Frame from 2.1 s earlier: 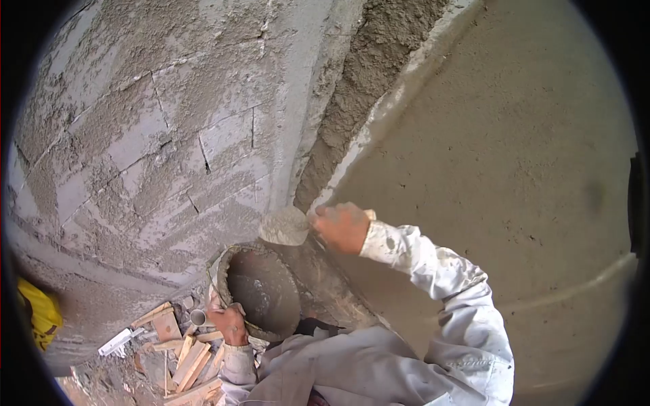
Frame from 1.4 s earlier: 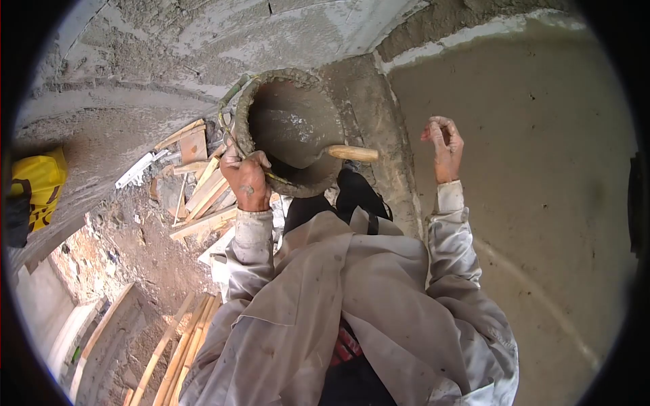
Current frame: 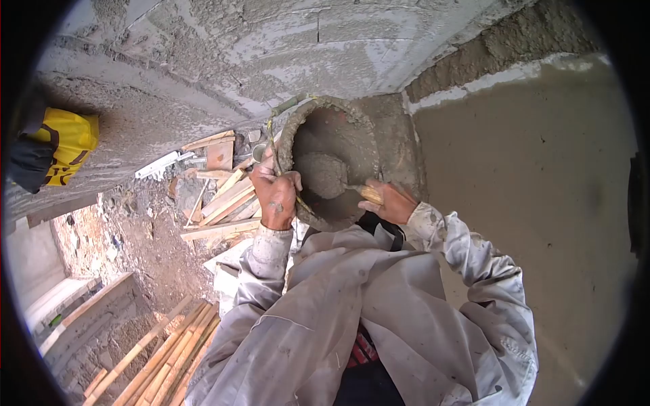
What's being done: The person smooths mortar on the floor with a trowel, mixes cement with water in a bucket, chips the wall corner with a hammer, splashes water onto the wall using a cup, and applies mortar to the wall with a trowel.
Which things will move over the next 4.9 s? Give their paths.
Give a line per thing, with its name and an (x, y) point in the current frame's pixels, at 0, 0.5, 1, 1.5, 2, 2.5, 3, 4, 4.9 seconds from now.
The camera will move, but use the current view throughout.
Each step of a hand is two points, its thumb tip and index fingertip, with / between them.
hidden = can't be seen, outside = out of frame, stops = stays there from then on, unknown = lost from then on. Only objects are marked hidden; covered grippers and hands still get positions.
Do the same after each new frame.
mortar-caked bucket: (325, 162) (342, 139) (364, 125) (364, 125) (313, 151) (326, 141) (351, 137) (353, 150) (349, 137)
wooden-handled trowel: (340, 184) (474, 88) (559, 80) (363, 166) (362, 159) (558, 85) (518, 81) (394, 141) (468, 76)
left hand: (290, 174)/(290, 143) (298, 155)/(300, 131) (324, 139)/(327, 123) (348, 144)/(358, 114) (273, 163)/(271, 132) (275, 153)/(274, 133) (301, 145)/(307, 127) (335, 170)/(348, 139) (304, 151)/(304, 122)
right hand: (362, 206)/(366, 190) (508, 122)/(508, 117) (568, 107)/(565, 110) (367, 181)/(370, 169) (391, 184)/(400, 170) (588, 108)/(588, 124) (542, 125)/(544, 108) (383, 160)/(389, 149) (505, 106)/(511, 107)

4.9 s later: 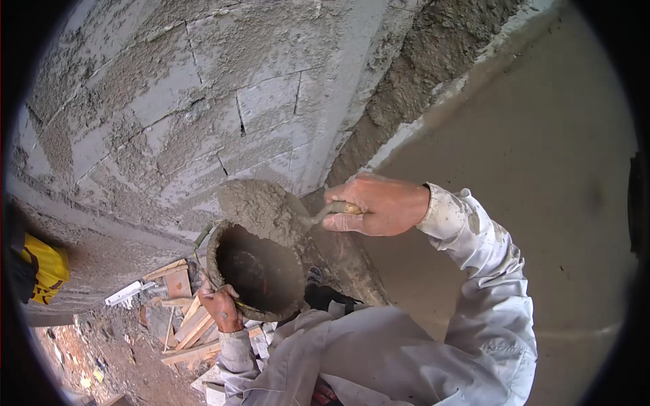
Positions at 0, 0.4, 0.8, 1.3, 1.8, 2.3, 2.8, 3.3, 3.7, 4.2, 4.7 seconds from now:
mortar-caked bucket: (255, 269) (255, 259) (253, 255) (252, 266) (239, 269) (240, 273) (233, 270) (245, 274) (235, 292) (238, 299) (234, 288)
wooden-handled trowel: (295, 214) (472, 55) (388, 122) (445, 67) (390, 17) (503, 10) (437, 61) (261, 253) (257, 259) (253, 306) (252, 285)
left hand: (224, 288)/(218, 266) (227, 286)/(222, 271) (228, 283)/(222, 268) (222, 285)/(218, 272) (210, 287)/(205, 276) (208, 296)/(210, 289) (207, 293)/(208, 285) (221, 295)/(216, 293) (220, 307)/(219, 284) (215, 312)/(212, 288) (205, 308)/(199, 289)
right hand: (331, 224)/(348, 213) (469, 59)/(474, 74) (389, 127)/(395, 131) (448, 74)/(458, 89) (431, 40)/(444, 35) (499, 17)/(502, 28) (431, 83)/(433, 72) (274, 266)/(268, 258) (258, 276)/(257, 268) (262, 316)/(266, 305) (277, 299)/(277, 280)

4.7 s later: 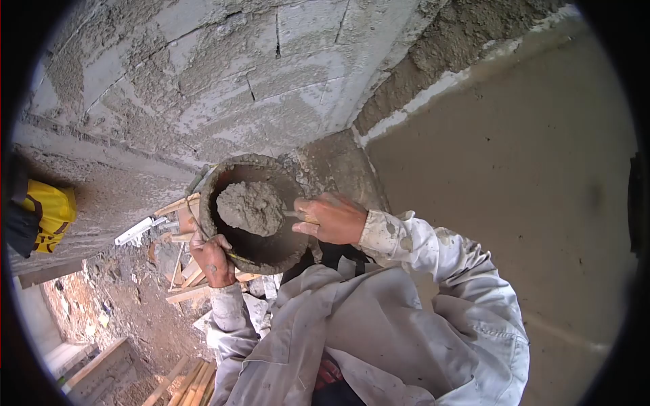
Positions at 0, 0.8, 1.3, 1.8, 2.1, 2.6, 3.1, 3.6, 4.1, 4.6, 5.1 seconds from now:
mortar-caked bucket: (252, 215) (272, 214) (266, 211) (279, 194) (265, 205) (259, 196) (261, 184) (265, 193) (279, 203) (255, 200) (267, 181)
wooden-handled trowel: (274, 211) (418, 83) (424, 76) (277, 200) (297, 176) (275, 218) (286, 173) (498, 64) (271, 207) (265, 205) (266, 192)
left hand: (216, 237)/(212, 215) (233, 246)/(232, 232) (233, 244)/(225, 229) (245, 217)/(241, 185) (242, 226)/(244, 196) (227, 218)/(225, 184) (216, 206)/(210, 175) (225, 212)/(225, 191) (244, 213)/(245, 177) (218, 225)/(210, 187) (224, 207)/(215, 166)
right hand: (302, 229)/(304, 208) (424, 88)/(428, 94) (420, 89)/(425, 92) (297, 217)/(293, 201) (296, 205)/(292, 189) (289, 235)/(295, 221) (322, 189)/(329, 176) (502, 74)/(503, 85) (291, 224)/(287, 211) (282, 220)/(280, 207) (289, 215)/(280, 194)

